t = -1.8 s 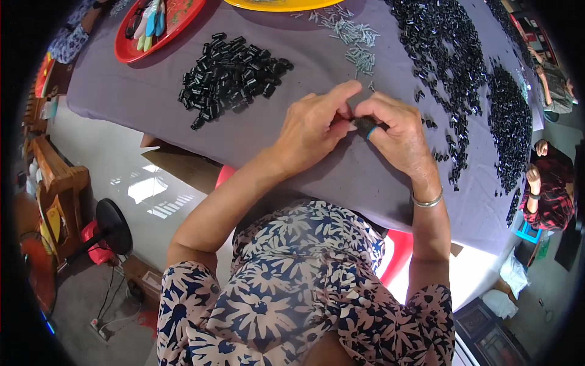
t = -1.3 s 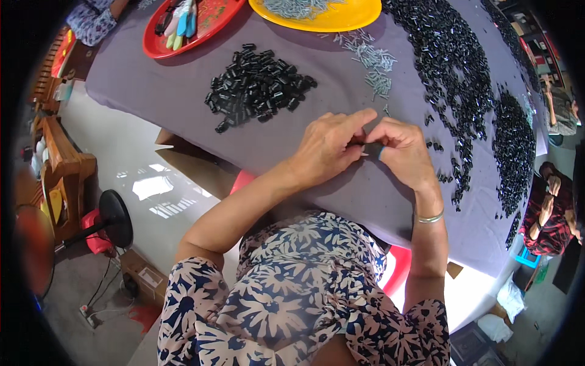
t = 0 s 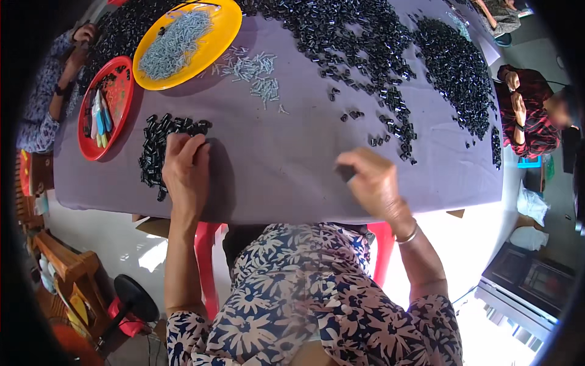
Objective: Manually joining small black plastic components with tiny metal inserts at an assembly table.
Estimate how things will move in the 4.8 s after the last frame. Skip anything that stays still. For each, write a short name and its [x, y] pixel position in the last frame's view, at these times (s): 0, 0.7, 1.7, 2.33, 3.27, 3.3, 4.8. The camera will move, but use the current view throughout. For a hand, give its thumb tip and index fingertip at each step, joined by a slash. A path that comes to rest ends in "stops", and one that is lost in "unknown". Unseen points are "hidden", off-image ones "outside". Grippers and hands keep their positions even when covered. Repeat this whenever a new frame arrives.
tiny metal spring: hidden hidden hidden [289, 115] [284, 127] [284, 128] hidden
left hand: [204, 147]/[201, 136] [278, 151]/[278, 138] [271, 148]/[270, 134] [268, 139]/[272, 117] [281, 139]/[273, 107] [281, 139]/[272, 107] [263, 139]/[262, 124]
right hand: [344, 166]/[341, 161] [342, 108]/[335, 95] [306, 120]/[302, 114] [305, 115]/[300, 113] [300, 128]/[291, 124] [300, 128]/[291, 124] [288, 128]/[271, 121]

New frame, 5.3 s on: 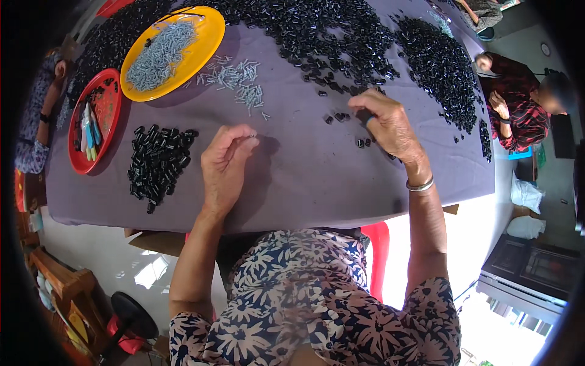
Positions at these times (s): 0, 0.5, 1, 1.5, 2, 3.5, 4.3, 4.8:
black plastic clip shell: [253, 136] [258, 139] [261, 141] [267, 142] [263, 140] [253, 154] [190, 163] [190, 163]
tiny metal spring: [255, 135] [261, 138] [266, 139] hidden hidden hidden hidden hidden
left hand: [250, 142]/[252, 133] [256, 145]/[255, 137] [264, 147]/[262, 133] [267, 147]/[260, 127] [266, 146]/[254, 119] [244, 161]/[244, 146] [265, 156]/[264, 144] [268, 168]/[264, 156]
right hand: [368, 113]/[353, 101] [359, 117]/[349, 107] [294, 135]/[281, 129] [287, 135]/[277, 133] [282, 135]/[268, 132] [279, 165]/[275, 159] [349, 118]/[334, 112] [276, 163]/[267, 157]

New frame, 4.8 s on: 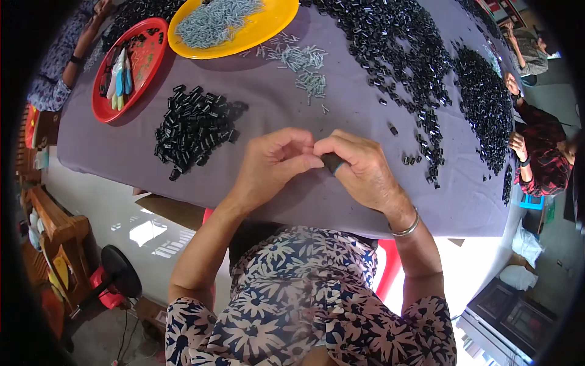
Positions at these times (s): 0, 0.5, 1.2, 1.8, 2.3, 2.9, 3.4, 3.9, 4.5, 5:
black plastic clip shell: [315, 153] [305, 134] [305, 134] [307, 132] [300, 132] [295, 137] [299, 133] [302, 130] [308, 131] [307, 127]
tiny metal spring: hidden hidden [335, 97] [309, 128] [303, 129] hidden hidden hidden hidden hidden
left hand: [315, 161]/[315, 148] [305, 141]/[307, 128] [305, 142]/[307, 129] [305, 140]/[302, 112] [300, 139]/[295, 107] [294, 142]/[287, 103] [298, 140]/[298, 128] [298, 137]/[300, 127] [305, 138]/[307, 128] [303, 137]/[294, 101]
right hand: [325, 159]/[319, 151] [345, 106]/[336, 100] [343, 101]/[335, 100] [318, 126]/[312, 123] [310, 132]/[308, 126] [304, 135]/[302, 131] [450, 105]/[445, 91] [400, 97]/[397, 90] [376, 109]/[375, 105] [321, 116]/[313, 111]

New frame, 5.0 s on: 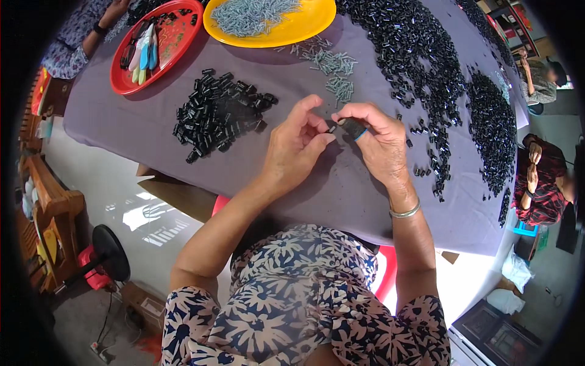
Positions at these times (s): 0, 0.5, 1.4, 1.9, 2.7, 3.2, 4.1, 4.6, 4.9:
pile of black plastic clips: [219, 111] [219, 111] [219, 111] [219, 111] [219, 111] [221, 117] [153, 179] hidden hidden
open cardboard box: [178, 190] [178, 190] [178, 190] [178, 190] [178, 190] [178, 190] [178, 190] [178, 190] [192, 178]
black plastic clip shell: [331, 129] [331, 133] [323, 140] hidden hidden hidden hidden hidden hidden
left hand: [326, 138]/[322, 102] [328, 140]/[325, 103] [313, 152]/[327, 121] [322, 158]/[340, 122] [291, 155]/[284, 123] [224, 75]/[231, 57] [130, 150]/[139, 132] [165, 186]/[147, 194] [208, 199]/[208, 208]
right hand: [347, 121]/[341, 114] [338, 128]/[334, 123] [325, 149]/[332, 144] [339, 149]/[325, 145] [337, 146]/[331, 143] [232, 105]/[242, 64] [152, 170]/[131, 144] [202, 139]/[196, 139] [238, 158]/[235, 158]

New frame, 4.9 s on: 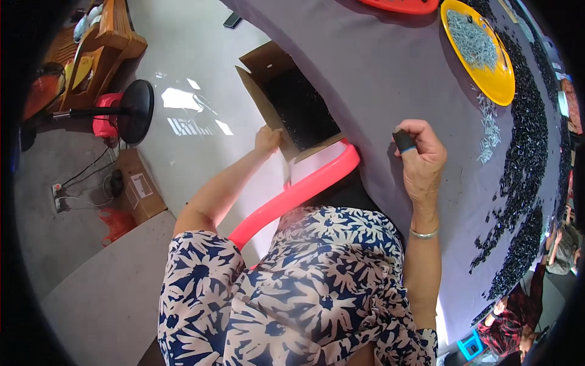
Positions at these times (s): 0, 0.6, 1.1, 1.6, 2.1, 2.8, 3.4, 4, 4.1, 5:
open cardboard box: [289, 102] [279, 108] [266, 105] [308, 111] stops
black plastic clip shell: hidden hidden hidden hidden hidden hidden [443, 198] [448, 158] [450, 159] [455, 170]
left hand: [282, 130]/[274, 137] [271, 140]/[272, 145] [268, 135]/[273, 141] [290, 37]/[282, 16] [468, 168]/[443, 173] [457, 171]/[438, 168] [438, 200]/[449, 194] [442, 162]/[447, 157] [445, 164]/[451, 157] [453, 174]/[458, 170]
right hand: [399, 133]/[397, 131] [394, 132]/[391, 129] [400, 161]/[401, 135] [479, 246]/[482, 243] [494, 223]/[497, 214] [480, 198]/[485, 193] [445, 201]/[458, 176] [455, 166]/[460, 161] [456, 169]/[459, 164] [463, 176]/[465, 173]

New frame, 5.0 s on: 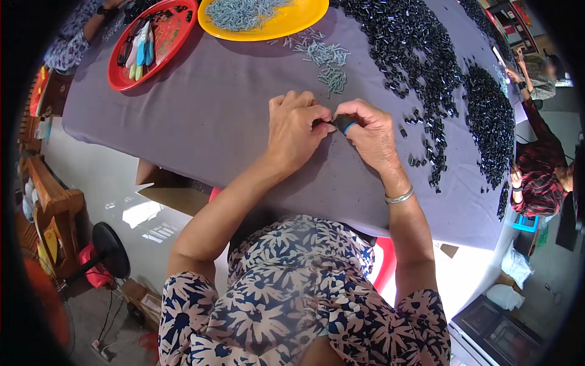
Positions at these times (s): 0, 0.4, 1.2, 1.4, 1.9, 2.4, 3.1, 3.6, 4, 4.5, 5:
small black plastic lever: hidden hidden hidden hidden hidden hidden [345, 123] [329, 124] [328, 126] hidden hidden
left hand: [327, 128]/[326, 120] [327, 127]/[327, 118] [313, 126]/[314, 121] [308, 124]/[311, 120] [318, 128]/[321, 121] [316, 132]/[320, 124] [324, 131]/[325, 125] [324, 131]/[323, 125] [322, 131]/[323, 124] [321, 130]/[331, 108] [317, 133]/[329, 104]
right hand: [341, 119]/[337, 116] [346, 121]/[339, 116] [329, 131]/[321, 119] [325, 133]/[319, 123] [420, 112]/[417, 97] [417, 136]/[410, 125] [354, 132]/[347, 121] [341, 127]/[333, 116] [345, 132]/[335, 122] [342, 133]/[333, 123] [336, 130]/[332, 120]

